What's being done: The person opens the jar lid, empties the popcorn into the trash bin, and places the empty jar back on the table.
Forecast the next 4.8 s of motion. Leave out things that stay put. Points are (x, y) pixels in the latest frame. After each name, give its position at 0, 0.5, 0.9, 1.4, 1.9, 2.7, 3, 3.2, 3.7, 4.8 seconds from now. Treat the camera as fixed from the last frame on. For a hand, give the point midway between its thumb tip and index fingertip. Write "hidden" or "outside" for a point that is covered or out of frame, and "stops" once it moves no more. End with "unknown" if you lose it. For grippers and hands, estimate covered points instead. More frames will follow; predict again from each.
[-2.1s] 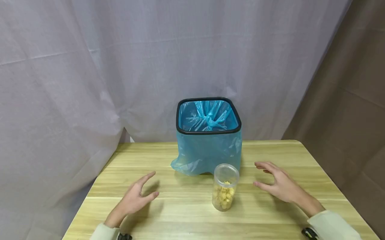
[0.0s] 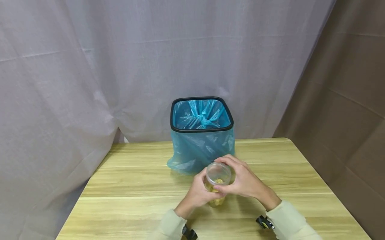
clear plastic popcorn jar: (217, 186) (205, 185) (195, 183) (195, 186) (192, 192) stops
clear round jar lid: (218, 173) (210, 178) (203, 180) (204, 184) (201, 189) (204, 185) (204, 185) (201, 187) (201, 185) (204, 187)
left hand: (229, 178) (217, 181) (204, 181) (203, 185) (202, 190) (202, 188) (202, 189) stops
right hand: (220, 174) (214, 177) (206, 179) (205, 185) (205, 190) (204, 184) (204, 185) (205, 187) (205, 181) (207, 184)

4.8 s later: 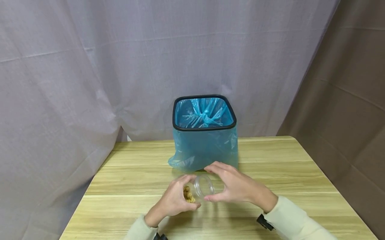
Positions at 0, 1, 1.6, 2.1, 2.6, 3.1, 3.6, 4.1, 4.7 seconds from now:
clear plastic popcorn jar: (195, 190) (193, 189) (192, 189) (192, 189) (193, 189) (182, 184) (150, 156) (149, 126) (144, 108)
clear round jar lid: (206, 187) (214, 182) (227, 182) (231, 197) (233, 201) stops
left hand: (206, 190) (204, 189) (204, 188) (203, 188) (204, 188) (193, 183) (163, 156) (159, 126) (162, 109)
right hand: (210, 183) (215, 184) (231, 182) (235, 192) (238, 199) (245, 170) (244, 124) (231, 115) unknown

